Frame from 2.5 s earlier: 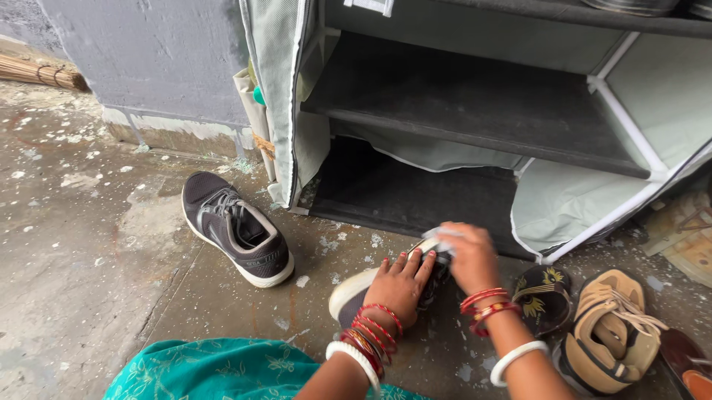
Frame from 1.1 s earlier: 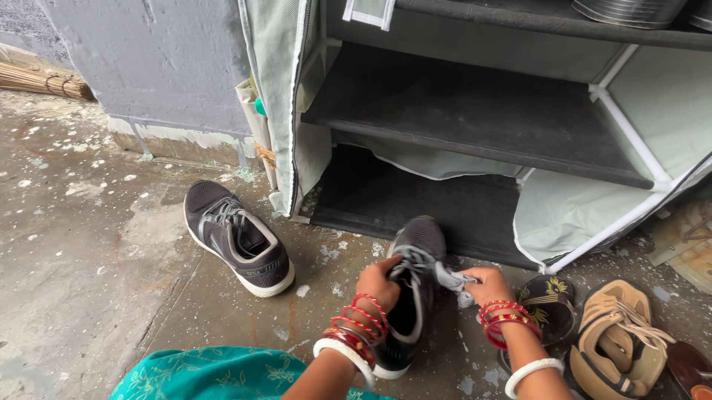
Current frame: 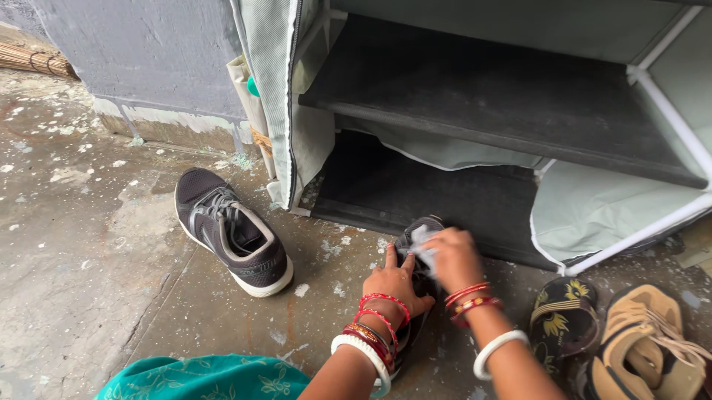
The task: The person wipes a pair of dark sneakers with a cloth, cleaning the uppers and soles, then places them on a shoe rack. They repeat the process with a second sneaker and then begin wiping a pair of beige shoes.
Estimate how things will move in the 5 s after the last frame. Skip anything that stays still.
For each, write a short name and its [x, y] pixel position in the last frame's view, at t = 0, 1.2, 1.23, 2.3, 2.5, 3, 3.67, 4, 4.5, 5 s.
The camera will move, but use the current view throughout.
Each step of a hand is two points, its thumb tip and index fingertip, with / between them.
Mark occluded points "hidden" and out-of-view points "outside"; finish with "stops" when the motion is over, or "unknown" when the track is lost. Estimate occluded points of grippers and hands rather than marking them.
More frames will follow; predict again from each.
dark sneaker with white sole: [414, 289] [418, 289] [419, 290] [402, 294] [405, 295] [407, 295] [402, 299] [405, 299] [409, 297] [413, 299]
small grey cloth: [424, 246] [453, 286] [451, 289] [410, 291] [407, 294] [383, 277] [390, 257] [436, 240] [441, 221] [434, 223]
left hand: [431, 308]/[408, 252] [433, 310]/[408, 250] [432, 310]/[408, 251] [386, 319]/[372, 270] [384, 314]/[374, 273] [386, 308]/[377, 285] [387, 304]/[386, 262] [390, 302]/[392, 258] [395, 302]/[400, 259] [396, 304]/[401, 259]
right hand: [442, 250]/[427, 245] [448, 293]/[451, 287] [445, 298]/[449, 293] [420, 306]/[419, 292] [408, 309]/[413, 296] [409, 280]/[389, 267] [416, 265]/[397, 253] [447, 248]/[444, 233] [452, 229]/[442, 216] [443, 230]/[433, 226]

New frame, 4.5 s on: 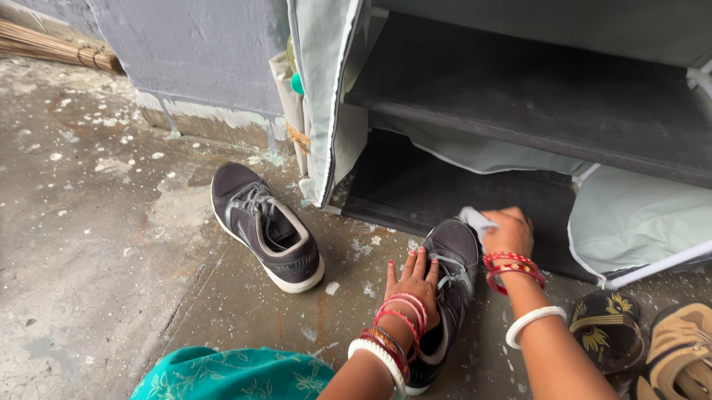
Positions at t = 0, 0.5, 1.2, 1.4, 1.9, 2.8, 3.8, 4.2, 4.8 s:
dark sneaker with white sole: [443, 298] [447, 300] [439, 298] [442, 303] [456, 310] [476, 314] [495, 299] [507, 303] [500, 301]
small grey cloth: [476, 221] [466, 222] [474, 309] [494, 303] [526, 300] [568, 357] [582, 279] [587, 261] [608, 328]
left hand: [429, 301]/[433, 258] [429, 304]/[434, 259] [430, 316]/[424, 261] [464, 335]/[436, 292] [504, 347]/[464, 306] [502, 205]/[487, 232] [488, 201]/[480, 244] [502, 211]/[493, 252] [505, 206]/[494, 236]
right hand: [488, 230]/[478, 216] [476, 230]/[465, 226] [483, 314]/[480, 314] [501, 306]/[493, 288] [535, 295]/[518, 288] [566, 324]/[530, 308] [564, 270]/[544, 244] [570, 264]/[548, 232] [592, 299]/[561, 293]

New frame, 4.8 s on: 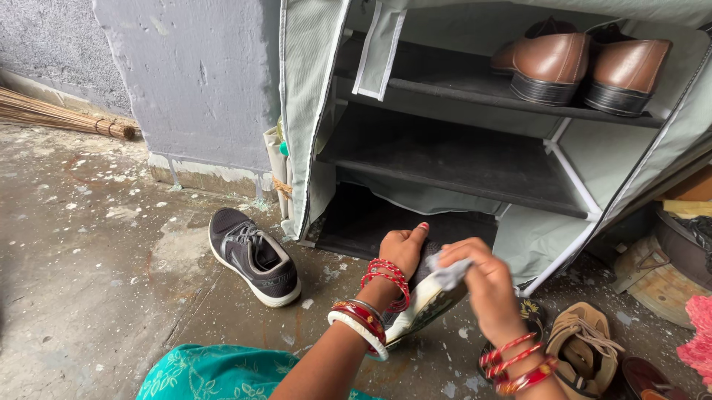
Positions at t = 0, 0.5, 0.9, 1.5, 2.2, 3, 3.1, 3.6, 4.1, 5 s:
dark sneaker with white sole: [425, 291] [413, 292] [432, 293] [441, 301] [503, 244] [530, 80] [524, 65] [481, 53] [468, 60] [466, 63]
small grey cloth: [449, 270] [415, 291] [477, 275] [425, 330] stops
left hand: [422, 224]/[420, 247] [420, 219]/[416, 237] [436, 230]/[422, 260] [461, 245]/[449, 264] [613, 254]/[569, 243] [626, 100]/[593, 73] [589, 78]/[565, 30] [484, 50]/[452, 51] [480, 59]/[450, 60] [479, 62]/[452, 65]
right hand: [465, 272]/[445, 267] [430, 291]/[416, 289] [483, 278]/[467, 275] [452, 284]/[455, 254] [519, 307]/[537, 239] [541, 154]/[585, 93] [530, 122]/[567, 74] [474, 68]/[508, 33] [460, 68]/[495, 31] [458, 78]/[500, 44]

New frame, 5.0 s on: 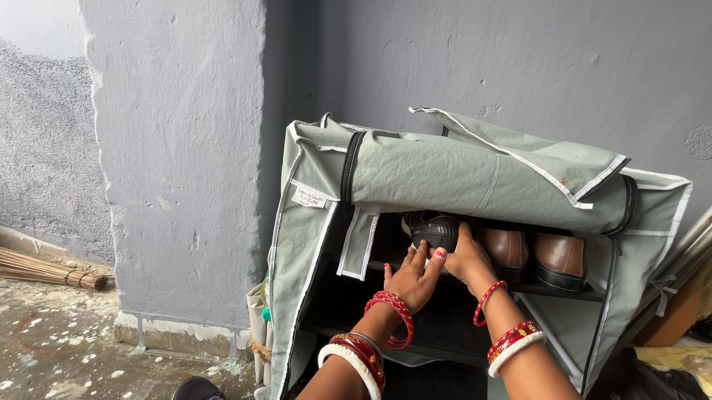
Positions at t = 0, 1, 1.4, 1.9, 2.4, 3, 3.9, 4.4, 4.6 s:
dark sneaker with white sole: [198, 391] [198, 391] [198, 391] [198, 391] [198, 391] outside outside outside outside
left hand: [442, 254]/[420, 243] [457, 306]/[434, 279] [439, 370]/[422, 341] outside outside outside outside outside outside
right hand: [426, 253]/[457, 223] [441, 313]/[460, 263] [432, 376]/[441, 327] outside outside outside outside outside outside

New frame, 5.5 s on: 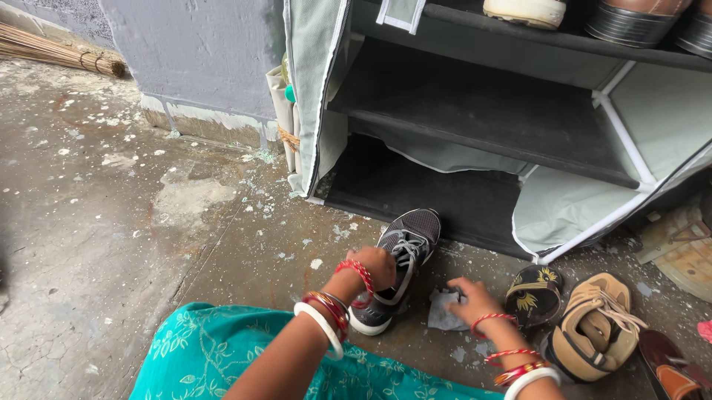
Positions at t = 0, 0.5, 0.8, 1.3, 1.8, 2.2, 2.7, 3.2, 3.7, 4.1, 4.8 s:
small grey cloth: [446, 310] [455, 274] [405, 253] [411, 231] [448, 221] [448, 228] [409, 231] [437, 271] [420, 272] [422, 268] [423, 283]
left hand: [391, 281]/[388, 273] [406, 306]/[397, 254] [420, 313]/[394, 248] [414, 304]/[402, 246] [417, 302]/[404, 243] [416, 302]/[404, 243] [417, 305]/[405, 244] [418, 301]/[406, 241] [418, 301]/[404, 242] [416, 300]/[404, 243] [417, 313]/[391, 243]
right hand: [448, 308]/[449, 283] [451, 280]/[454, 267] [424, 259]/[407, 249] [433, 242]/[421, 231] [464, 234]/[456, 221] [462, 238]/[460, 227] [429, 235]/[415, 230] [446, 275]/[450, 271] [424, 285]/[430, 281] [427, 276]/[430, 268] [430, 285]/[422, 276]

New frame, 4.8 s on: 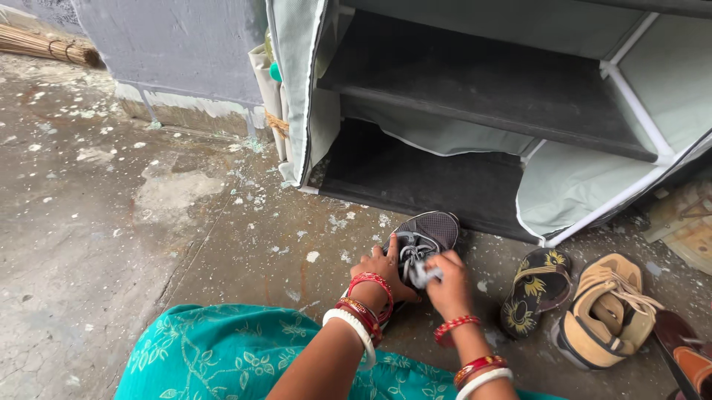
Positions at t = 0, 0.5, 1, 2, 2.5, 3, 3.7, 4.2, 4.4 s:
small grey cloth: [424, 273] [433, 279] [434, 273] [456, 260] [427, 231] [442, 226] [439, 212] [470, 227] [438, 236]
right hand: [430, 275]/[422, 266] [436, 278]/[434, 270] [437, 276]/[439, 272] [455, 262]/[453, 251] [438, 233]/[432, 223] [455, 227]/[440, 221] [453, 214]/[438, 204] [470, 238]/[468, 233] [441, 247]/[443, 230]

